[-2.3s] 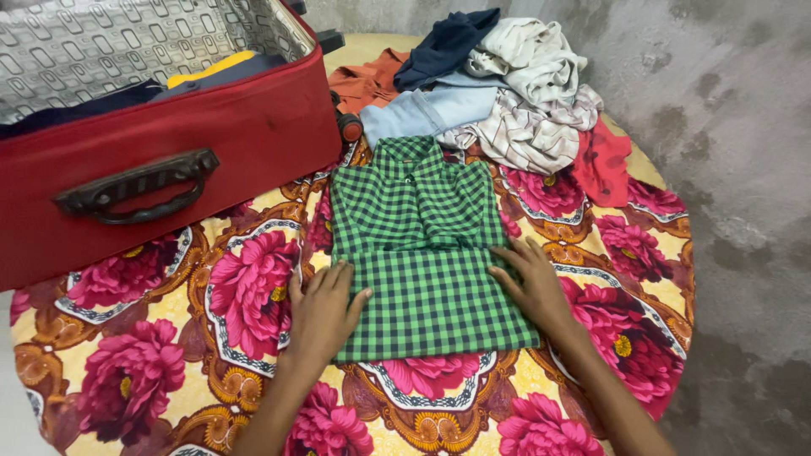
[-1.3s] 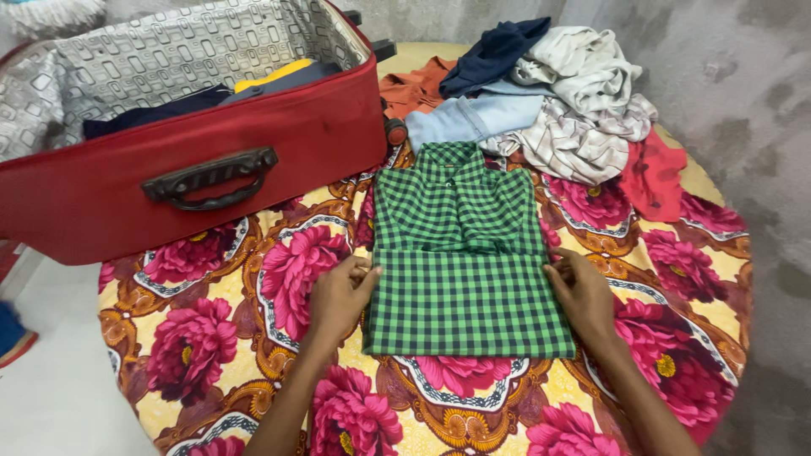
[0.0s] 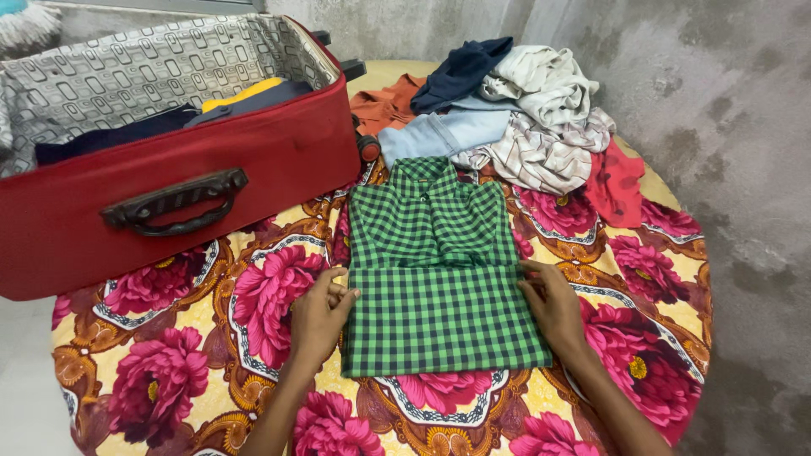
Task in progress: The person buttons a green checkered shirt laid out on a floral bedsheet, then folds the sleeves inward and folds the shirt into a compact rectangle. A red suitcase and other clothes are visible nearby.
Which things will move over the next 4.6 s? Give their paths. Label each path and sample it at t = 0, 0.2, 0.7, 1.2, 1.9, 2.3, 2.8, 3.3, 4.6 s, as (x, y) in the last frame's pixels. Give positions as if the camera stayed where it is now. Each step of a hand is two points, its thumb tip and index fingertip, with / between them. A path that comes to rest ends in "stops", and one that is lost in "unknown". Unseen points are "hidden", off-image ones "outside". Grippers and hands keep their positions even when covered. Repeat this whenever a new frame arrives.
green checkered shirt: (437, 272) (439, 273) (437, 272) (433, 266) (437, 259) (435, 243) (435, 253) (442, 273) (436, 276)
left hand: (356, 293)/(343, 272) (356, 293)/(338, 263) (408, 352)/(399, 315) (383, 390)/(402, 307) (367, 371)/(384, 313) (361, 305)/(356, 286) (368, 312)/(366, 298) (336, 353)/(390, 305) (384, 326)/(384, 282)
right hand: (520, 285)/(524, 262) (522, 282)/(525, 272) (521, 294)/(525, 286) (474, 366)/(459, 320) (532, 313)/(533, 282) (546, 296)/(549, 284) (511, 310)/(526, 279) (527, 367)/(498, 310) (482, 346)/(486, 298)

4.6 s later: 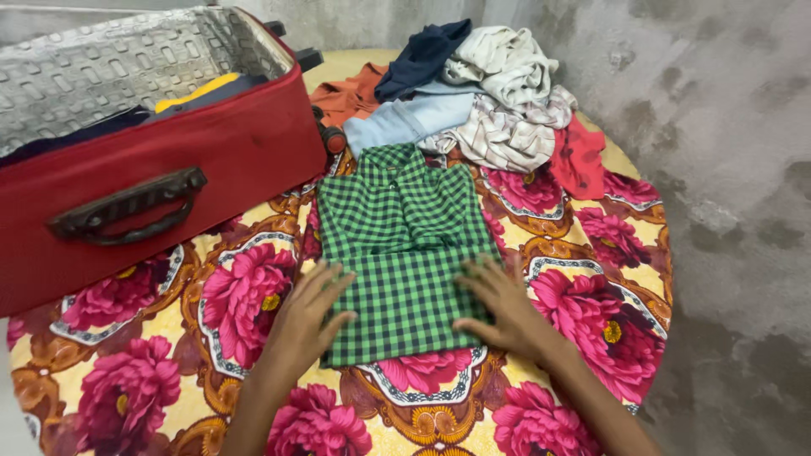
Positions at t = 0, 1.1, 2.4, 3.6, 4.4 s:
green checkered shirt: (405, 261) (407, 261) (410, 258) (404, 261) (399, 238)
left hand: (357, 316)/(353, 272) (321, 354)/(327, 335) (314, 335)/(318, 328) (291, 279)/(298, 280) (314, 206)/(311, 214)
right hand: (456, 326)/(457, 278) (506, 328)/(483, 294) (513, 319)/(497, 295) (505, 272)/(501, 264) (467, 208)/(478, 207)

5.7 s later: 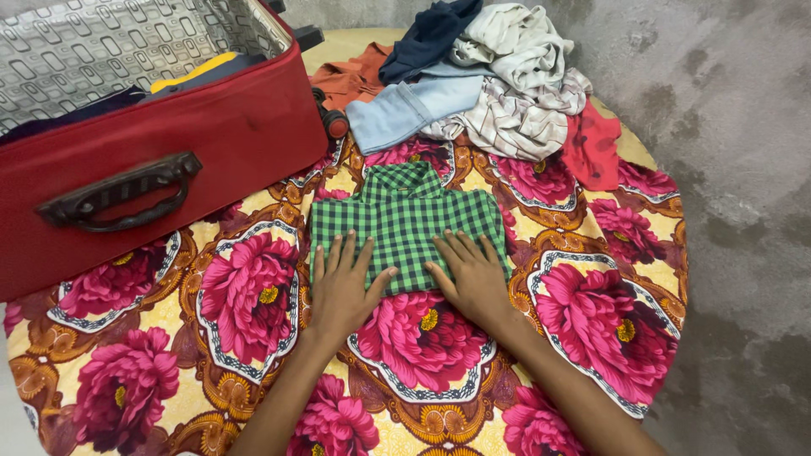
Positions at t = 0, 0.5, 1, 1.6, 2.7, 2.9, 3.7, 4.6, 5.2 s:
left hand: (391, 272)/(367, 238) (365, 260)/(334, 235) (365, 261)/(334, 236) (364, 263)/(334, 236) (316, 243)/(312, 237) (319, 244)/(312, 236) (335, 246)/(312, 239) (326, 230)/(320, 221) (397, 274)/(386, 236)
right hand: (430, 269)/(437, 238) (430, 269)/(437, 239) (430, 269)/(437, 240) (430, 271)/(438, 242) (478, 232)/(490, 215) (479, 230)/(493, 214) (476, 220)/(494, 215) (490, 219)/(505, 204) (415, 270)/(433, 233)

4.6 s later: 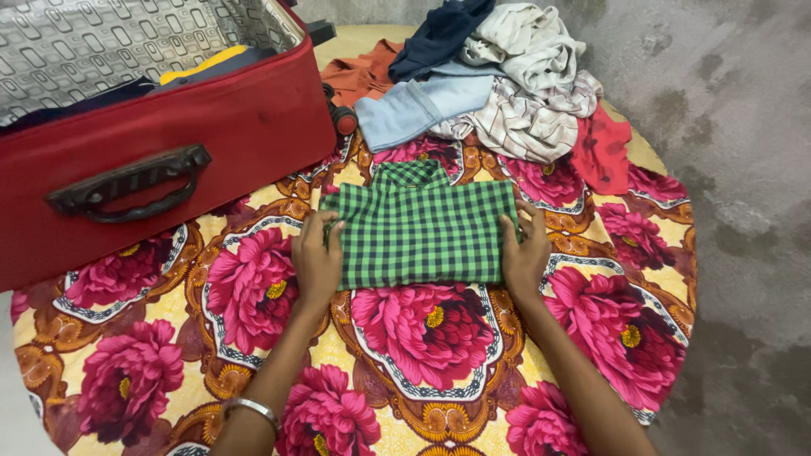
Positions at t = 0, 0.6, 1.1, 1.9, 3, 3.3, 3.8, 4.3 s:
left hand: (339, 222)/(334, 213) (409, 268)/(398, 231) (393, 254)/(364, 218) (351, 231)/(346, 207) (405, 264)/(385, 230) (394, 251)/(386, 234) (391, 249)/(371, 225) (378, 244)/(352, 219)
right hand: (503, 216)/(519, 202) (427, 265)/(445, 228) (456, 252)/(474, 220) (459, 249)/(475, 222) (421, 283)/(421, 243) (453, 251)/(457, 227) (448, 256)/(459, 225) (494, 232)/(492, 225)

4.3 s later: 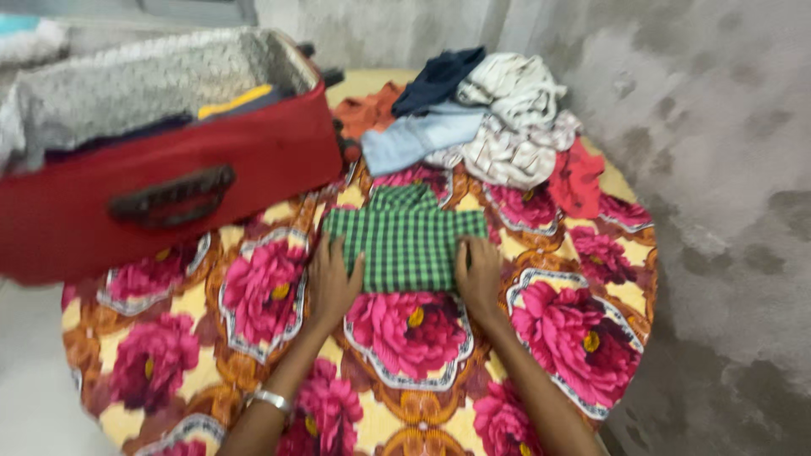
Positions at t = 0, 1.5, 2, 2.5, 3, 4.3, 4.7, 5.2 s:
green checkered shirt: (405, 247) (396, 257) (402, 254) (399, 244) (406, 221) (402, 257) (404, 262) (408, 257)
left hand: (361, 256)/(340, 236) (349, 255)/(291, 250) (352, 246)/(329, 237) (349, 231)/(343, 237) (312, 234)/(315, 215) (370, 267)/(364, 250) (339, 291)/(355, 282) (320, 298)/(348, 274)
right hand: (462, 245)/(461, 240) (464, 247)/(476, 257) (454, 245)/(471, 246) (453, 225)/(456, 224) (491, 227)/(484, 207) (426, 267)/(427, 243) (443, 290)/(423, 276) (453, 289)/(434, 270)

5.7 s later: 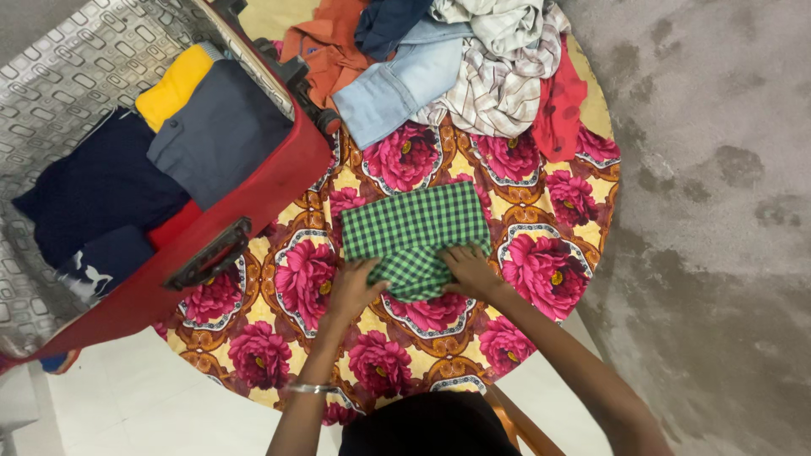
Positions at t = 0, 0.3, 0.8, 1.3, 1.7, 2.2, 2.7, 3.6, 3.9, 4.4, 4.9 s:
left hand: (386, 287)/(376, 260) (390, 280)/(388, 255) (394, 276)/(380, 227) (391, 259)/(390, 239) (413, 274)/(394, 233) (385, 249)/(401, 226) (383, 279)/(395, 257) (371, 296)/(379, 273) (392, 283)/(392, 259) (394, 272)/(403, 255) (387, 274)/(398, 251)
right hand: (444, 290)/(438, 250) (441, 272)/(439, 245) (447, 248)/(435, 231) (451, 253)/(435, 225) (450, 253)/(436, 238) (454, 244)/(432, 226) (462, 266)/(450, 254) (478, 272)/(472, 256) (453, 275)/(453, 248) (447, 262)/(436, 250) (475, 260)/(466, 250)

